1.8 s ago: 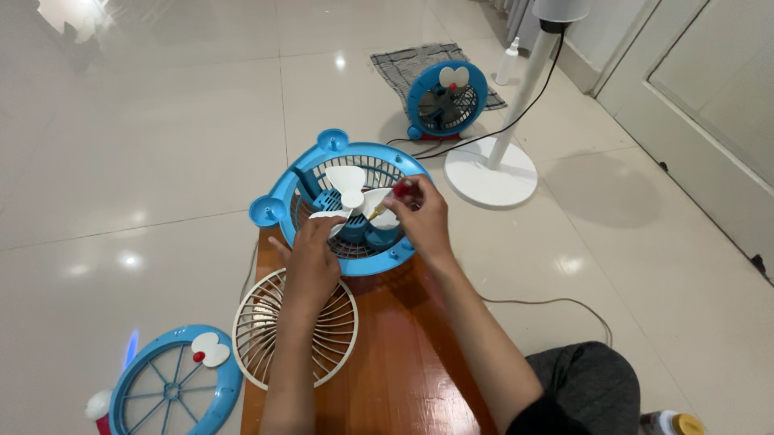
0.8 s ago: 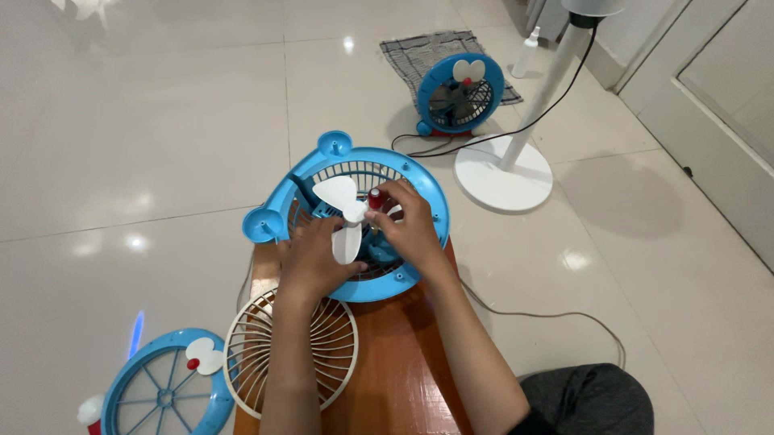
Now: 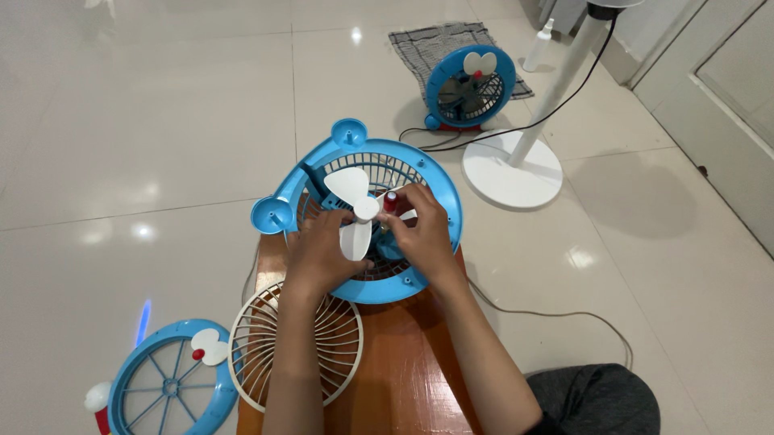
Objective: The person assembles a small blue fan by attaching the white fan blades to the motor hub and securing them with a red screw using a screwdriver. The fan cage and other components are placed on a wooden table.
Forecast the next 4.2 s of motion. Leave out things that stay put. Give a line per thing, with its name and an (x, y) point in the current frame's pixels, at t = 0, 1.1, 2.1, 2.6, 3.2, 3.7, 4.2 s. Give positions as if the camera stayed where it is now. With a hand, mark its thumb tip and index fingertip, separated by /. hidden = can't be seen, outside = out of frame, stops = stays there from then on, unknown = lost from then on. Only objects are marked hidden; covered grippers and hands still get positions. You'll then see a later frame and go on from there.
small red-handled screwdriver: (388, 208) (387, 216) (377, 213) (367, 215) (381, 220) (386, 221) (390, 222)
left hand: (370, 272)/(351, 221) (390, 223)/(394, 201) (385, 215)/(386, 195) (381, 216)/(371, 195) (373, 213)/(393, 189) (395, 224)/(393, 204) (391, 222)/(403, 206)
right hand: (378, 216)/(389, 203) (391, 223)/(391, 209) (434, 222)/(451, 181) (405, 234)/(390, 213) (393, 245)/(387, 228) (387, 244)/(393, 229) (388, 236)/(386, 232)

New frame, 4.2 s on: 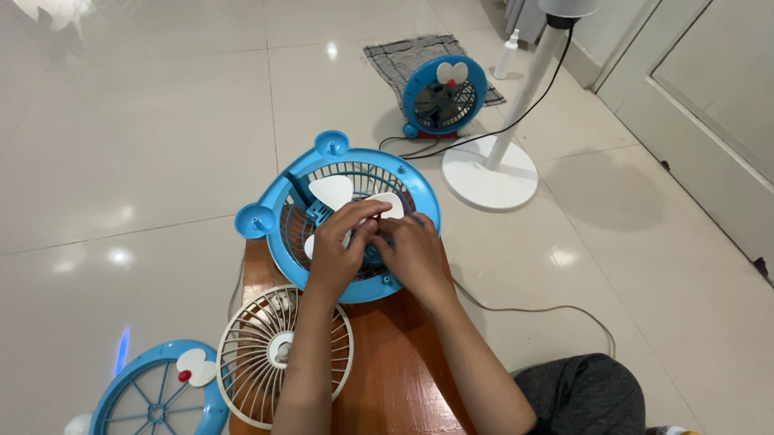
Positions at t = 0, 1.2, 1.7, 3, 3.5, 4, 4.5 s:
left hand: (374, 222)/(385, 206) (369, 226)/(383, 201) (381, 227)/(364, 212) (369, 224)/(379, 203) (376, 224)/(361, 210) (371, 221)/(379, 206) (373, 225)/(379, 206)

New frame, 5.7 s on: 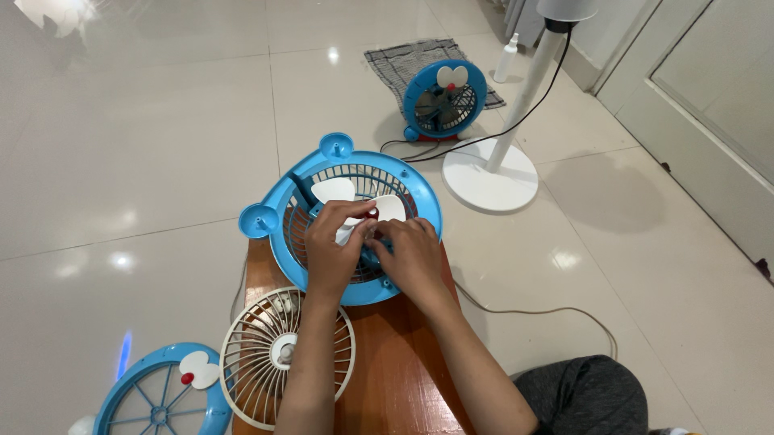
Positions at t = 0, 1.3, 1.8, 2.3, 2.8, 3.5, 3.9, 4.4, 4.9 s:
left hand: (372, 222)/(370, 204) (374, 222)/(354, 210) (370, 219)/(369, 203) (376, 222)/(372, 205) (373, 222)/(370, 205) (363, 215)/(370, 201) (373, 221)/(366, 202) (367, 216)/(370, 202) (377, 223)/(371, 206)

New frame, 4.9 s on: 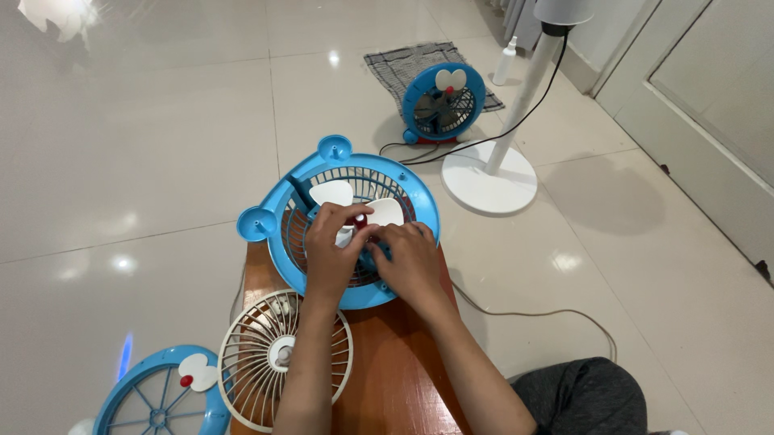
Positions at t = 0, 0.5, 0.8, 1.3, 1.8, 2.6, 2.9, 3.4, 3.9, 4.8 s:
left hand: (375, 226)/(369, 208) (356, 220)/(368, 194) (361, 217)/(367, 196) (360, 218)/(373, 195) (357, 215)/(368, 194) (362, 217)/(366, 201) (358, 216)/(367, 198) (364, 218)/(367, 202) (362, 216)/(368, 197) (369, 219)/(368, 203)
right hand: (373, 247)/(375, 235) (369, 248)/(371, 235) (375, 243)/(369, 228) (372, 245)/(368, 227) (372, 245)/(369, 229) (389, 258)/(373, 251) (391, 259)/(373, 253) (385, 252)/(371, 252) (390, 262)/(374, 259) (393, 263)/(375, 257)

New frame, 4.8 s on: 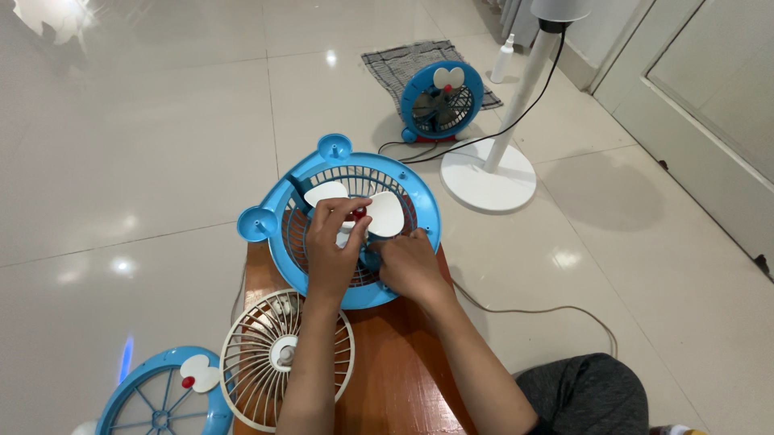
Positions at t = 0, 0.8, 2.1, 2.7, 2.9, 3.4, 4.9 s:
right hand: (392, 263)/(374, 257) (392, 265)/(376, 255) (386, 256)/(373, 242) (385, 257)/(374, 244) (382, 254)/(377, 246) (383, 253)/(376, 249) (406, 248)/(383, 233)

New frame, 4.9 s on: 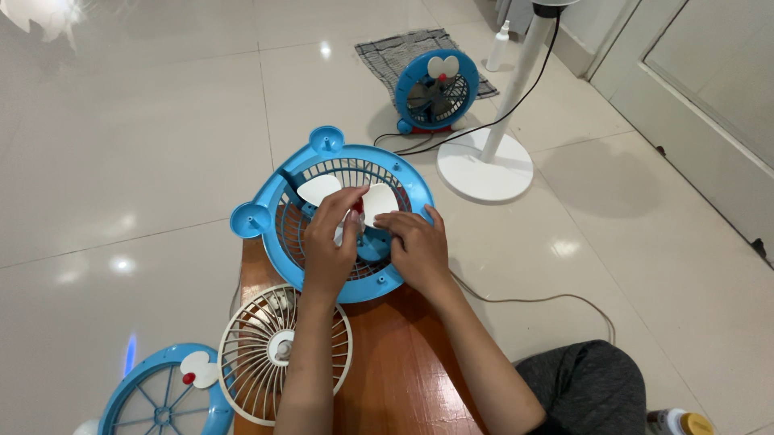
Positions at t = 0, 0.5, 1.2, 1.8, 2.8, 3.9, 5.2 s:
left hand: (356, 211)/(364, 188) (363, 214)/(362, 194) (365, 217)/(360, 190) (358, 217)/(374, 200) (351, 213)/(360, 193) (364, 215)/(361, 194) (352, 215)/(365, 189)

